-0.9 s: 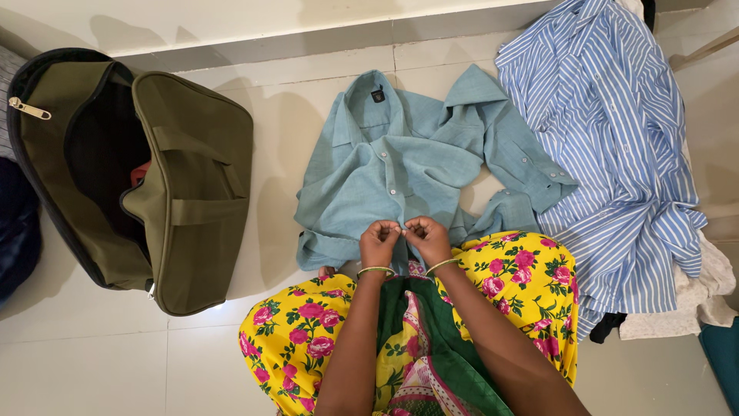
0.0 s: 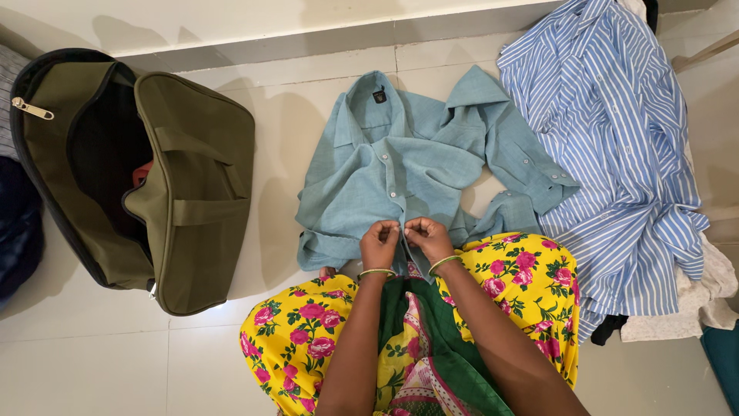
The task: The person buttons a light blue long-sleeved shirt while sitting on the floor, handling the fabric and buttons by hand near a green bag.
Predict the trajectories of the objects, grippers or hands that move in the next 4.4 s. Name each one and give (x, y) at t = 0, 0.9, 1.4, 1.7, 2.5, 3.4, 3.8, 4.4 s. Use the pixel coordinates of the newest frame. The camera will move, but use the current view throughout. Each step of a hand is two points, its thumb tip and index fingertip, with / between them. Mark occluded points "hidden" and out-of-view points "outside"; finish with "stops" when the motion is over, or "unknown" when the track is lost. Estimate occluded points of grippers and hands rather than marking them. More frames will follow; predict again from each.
left hand: (397, 228)/(396, 225) (396, 227)/(391, 227) (395, 228)/(382, 222) (394, 227)/(381, 221) (396, 228)/(384, 221) (392, 247)/(369, 213) (343, 220)/(321, 208) (309, 226)/(291, 214)
right hand: (407, 231)/(406, 228) (404, 231)/(406, 227) (402, 233)/(403, 227) (402, 229)/(403, 226) (405, 228)/(404, 228) (421, 236)/(423, 209) (454, 192)/(458, 180) (501, 205)/(500, 192)

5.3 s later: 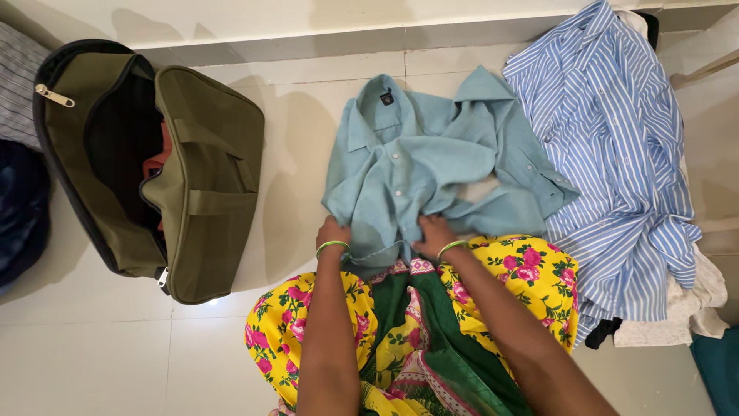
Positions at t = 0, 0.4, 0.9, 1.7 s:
light blue long-sleeved shirt: (411, 176) (394, 179) stops
left hand: (345, 226)/(334, 221) (352, 216)/(341, 209) (342, 216)/(343, 207) (348, 211)/(321, 195)
right hand: (414, 245)/(419, 218) (384, 266)/(376, 237) (360, 275)/(366, 247) (416, 241)/(402, 229)

